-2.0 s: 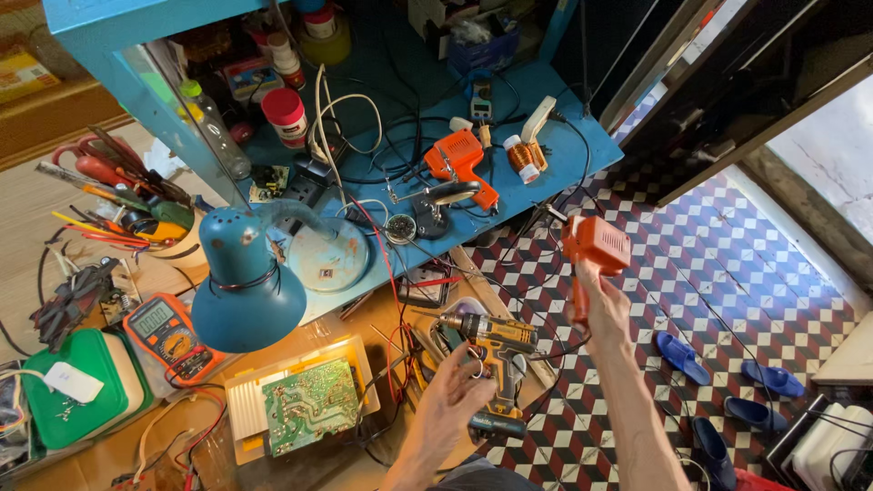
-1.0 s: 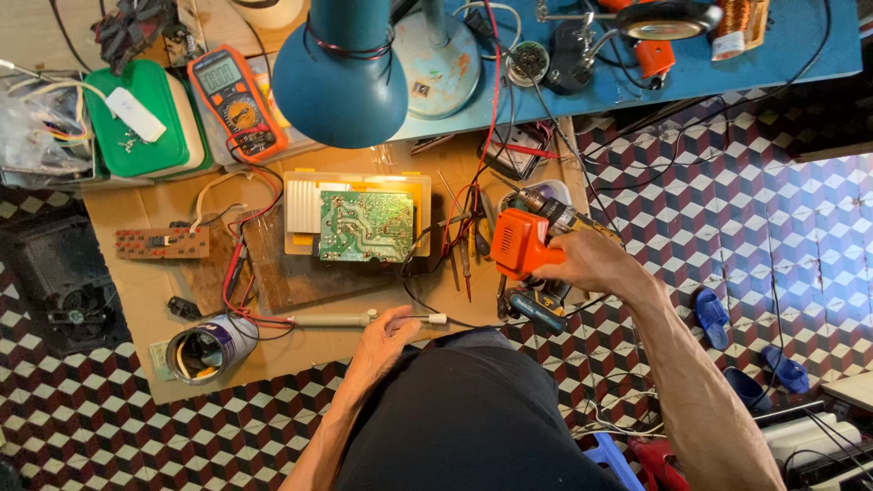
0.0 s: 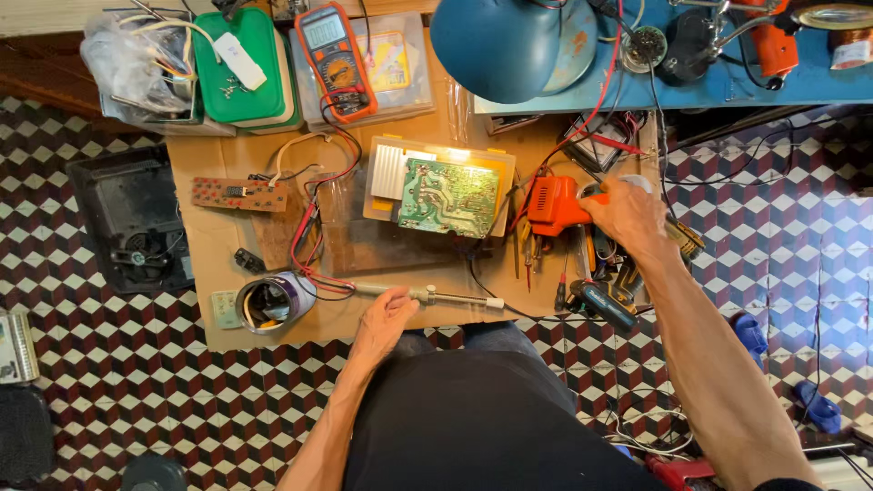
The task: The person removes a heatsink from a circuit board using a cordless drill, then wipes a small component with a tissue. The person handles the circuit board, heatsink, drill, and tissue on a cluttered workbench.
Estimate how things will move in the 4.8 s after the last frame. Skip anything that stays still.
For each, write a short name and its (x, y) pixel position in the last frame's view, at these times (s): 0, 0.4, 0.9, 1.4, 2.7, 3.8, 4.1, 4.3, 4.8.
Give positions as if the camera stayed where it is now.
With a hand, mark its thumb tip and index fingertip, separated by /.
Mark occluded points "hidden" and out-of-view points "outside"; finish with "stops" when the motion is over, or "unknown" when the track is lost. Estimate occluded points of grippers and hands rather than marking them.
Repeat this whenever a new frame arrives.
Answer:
orange soldering gun: (559, 206) (536, 192) stops
green circuit board: (449, 198) (449, 198) (439, 202) (433, 206) (413, 188) (419, 196) (425, 188) (435, 186) (445, 187)
finned aluminium heatsink: (390, 172) (390, 172) (381, 178) (384, 186) (371, 151) (379, 156) (387, 144) (400, 139) (417, 139)
left hand: (412, 306)/(405, 291) (377, 248)/(370, 231) (381, 226)/(373, 205) (377, 205)/(354, 168) (328, 167)/(368, 162) (340, 144)/(377, 150) (366, 146)/(389, 148) (376, 144)/(401, 143) (393, 142)/(414, 136)
right hand: (580, 207)/(603, 197) (590, 225)/(618, 206) (444, 235)/(463, 202) (424, 247)/(427, 172) (397, 232)/(411, 142) (405, 235)/(418, 142) (413, 228)/(427, 136) (423, 226)/(437, 134) (427, 223)/(446, 131)

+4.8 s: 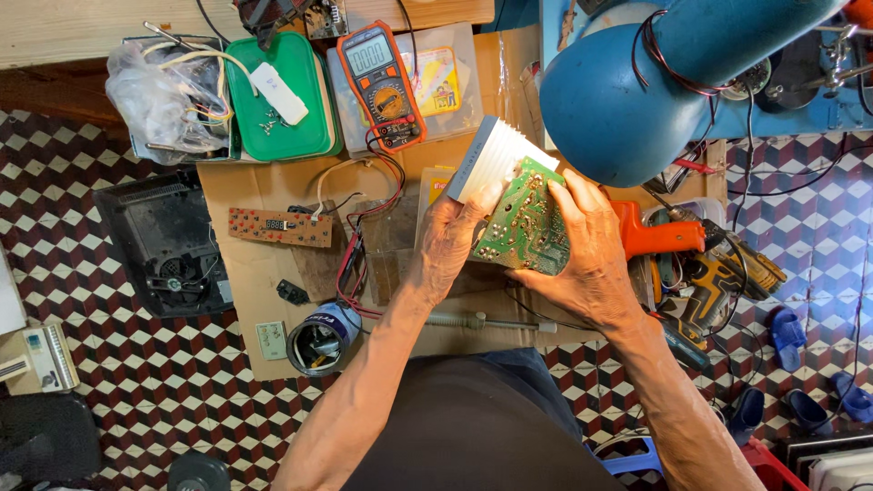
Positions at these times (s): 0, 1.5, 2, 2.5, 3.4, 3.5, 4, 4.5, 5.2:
green circuit board: (525, 220) (518, 219) (516, 219) (491, 222) (473, 217) stops
finned aluminium heatsink: (492, 161) (481, 159) (481, 159) (449, 173) (410, 188) (413, 186) (426, 181) (415, 183) (419, 184)
left hand: (488, 193)/(504, 175) (478, 191)/(495, 178) (478, 189)/(497, 184) (458, 202)/(472, 188) (428, 215)/(431, 201) (429, 213)/(433, 198) (438, 208)/(442, 197) (428, 211)/(432, 199) (430, 212)/(434, 202)
right hand: (514, 274)/(553, 181) (513, 277)/(544, 188) (512, 276)/(542, 188) (499, 274)/(511, 188) (693, 321)/(672, 325) (678, 349)/(670, 339) (591, 343)/(595, 334) (589, 346)/(596, 337) (572, 342)/(578, 334)

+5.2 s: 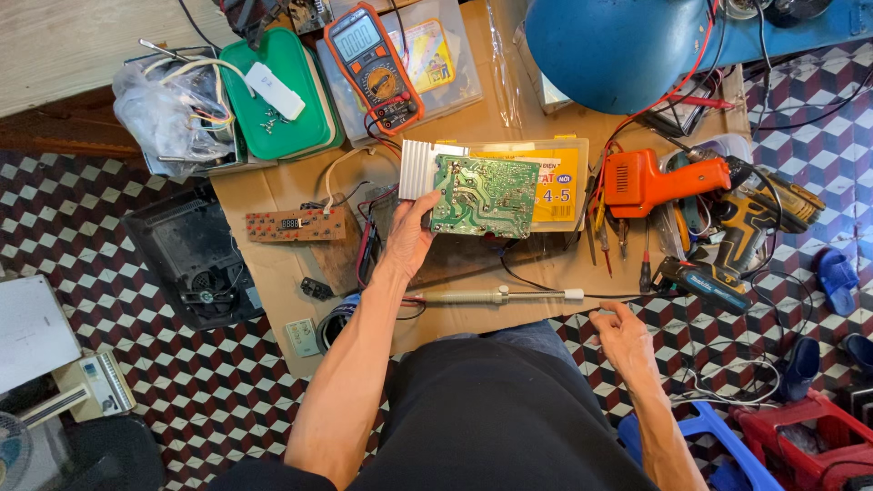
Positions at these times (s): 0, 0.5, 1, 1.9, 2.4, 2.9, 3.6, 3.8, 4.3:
yellow and black cordless drill: (754, 215) (754, 215) (754, 215) (754, 215) (754, 215) (754, 215) (759, 197) (763, 193) outside
black and red screwdriver: (645, 267) (645, 267) (650, 270) (614, 272) (604, 279) (637, 254) stops
left hand: (432, 196)/(437, 187) (436, 195)/(439, 186) (429, 197)/(434, 187) (426, 196)/(433, 187) (427, 190)/(432, 181) (429, 179)/(435, 168) stops
right hand: (596, 314)/(602, 306) (625, 308)/(645, 296) (637, 282)/(661, 271) (604, 284)/(615, 292) (601, 292)/(608, 301) (693, 272)/(696, 274) (727, 226)/(744, 227) (729, 224)/(749, 222) (826, 228)/outside

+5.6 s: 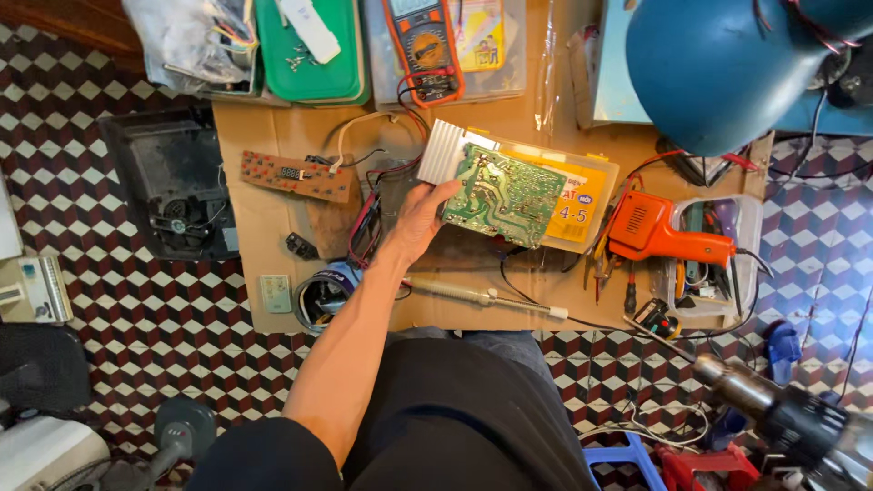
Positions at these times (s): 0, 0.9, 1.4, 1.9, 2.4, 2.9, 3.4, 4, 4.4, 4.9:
green circuit board: (503, 195) (512, 193) (513, 194) (511, 196) (506, 193) (508, 189) (512, 186) stops
finned aluminium heatsink: (443, 153) (448, 152) (447, 154) (444, 155) (444, 151) (449, 146) (452, 143) (447, 146) (453, 138) (453, 138)
yellow and black cordless drill: (808, 431) (608, 277) (604, 267) (595, 255) (582, 218) (583, 225) (591, 229) (601, 246) (636, 288) (682, 368)
left hand: (454, 184)/(461, 175) (455, 188)/(462, 187) (456, 191)/(463, 189) (453, 191)/(461, 189) (455, 183)/(461, 189) (458, 181)/(465, 184) (462, 182)/(470, 181) (455, 190)/(439, 168) (476, 218)/(474, 181) (453, 215)/(451, 206)
right hand: (686, 378)/(698, 356) (567, 291)/(580, 279) (566, 285)/(577, 280) (562, 279)/(575, 269) (552, 255)/(569, 245) (548, 259)/(562, 253) (553, 263)/(568, 259) (556, 269)/(567, 264) (585, 303)/(591, 288) (630, 370)/(637, 343)

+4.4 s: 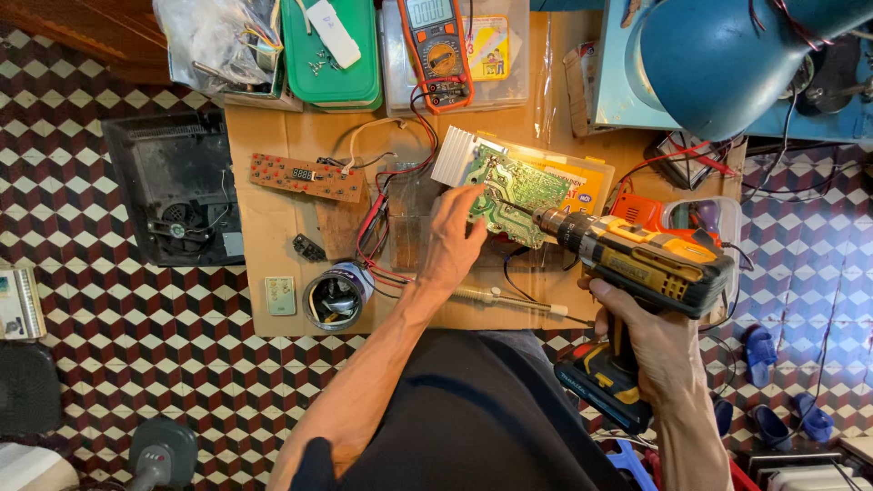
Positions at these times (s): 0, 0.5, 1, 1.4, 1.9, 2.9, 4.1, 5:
green circuit board: (516, 195) (516, 195) (516, 195) (516, 195) (516, 195) (516, 195) (486, 178) (523, 191)
finned aluminium heatsink: (454, 155) (454, 155) (454, 155) (454, 155) (454, 155) (454, 155) (446, 146) (432, 150)
yellow and black cordless drill: (644, 269) (683, 340) (706, 426) (742, 435) (818, 393) (735, 303) (732, 267) (732, 267)
left hand: (482, 221)/(481, 187) (461, 218)/(458, 211) (416, 225)/(423, 221) (405, 222)/(411, 218) (419, 249)/(432, 254) (466, 233)/(463, 226) (430, 165)/(408, 152) (412, 166)/(407, 160)
right hand: (595, 289)/(598, 277) (636, 350)/(639, 326) (666, 417)/(695, 389) (705, 426)/(722, 413) (788, 384)/(783, 367) (729, 292)/(718, 291) (482, 235)/(499, 141) (521, 238)/(541, 155)

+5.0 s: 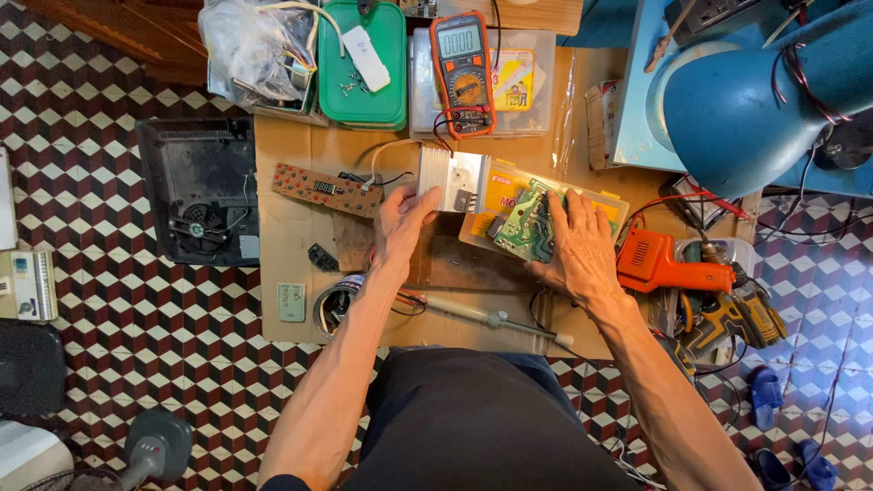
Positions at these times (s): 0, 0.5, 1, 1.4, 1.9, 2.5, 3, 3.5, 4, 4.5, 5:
green circuit board: (535, 222) (547, 216) (573, 226) stops
finned aluminium heatsink: (453, 180) (487, 193) (502, 208) (507, 211) (434, 203) (491, 220) (568, 276) (589, 253) (567, 226) (546, 230) (538, 224)
yellow and black cordless drill: (733, 318) (733, 318) (733, 318) (733, 318) (733, 318) (733, 318) (742, 319) (748, 383) outside (773, 373) (744, 351)
left hand: (434, 194)/(428, 187) (469, 203)/(462, 195) (483, 214)/(478, 207) (485, 217)/(483, 210) (400, 199)/(413, 192) (476, 234)/(470, 203) (558, 291)/(538, 255) (579, 262)/(570, 239) (553, 230)/(551, 212) (532, 243)/(531, 215) (529, 248)/(520, 213)
right hand: (530, 269)/(555, 192) (522, 248)/(554, 198) (510, 258)/(527, 232) (509, 259)/(524, 235) (565, 339)/(563, 335) (714, 374)/(724, 373) (702, 322)/(698, 318) (773, 379)/(754, 364) (845, 464)/(852, 438) (707, 379)/(706, 368) (684, 368)/(688, 350)

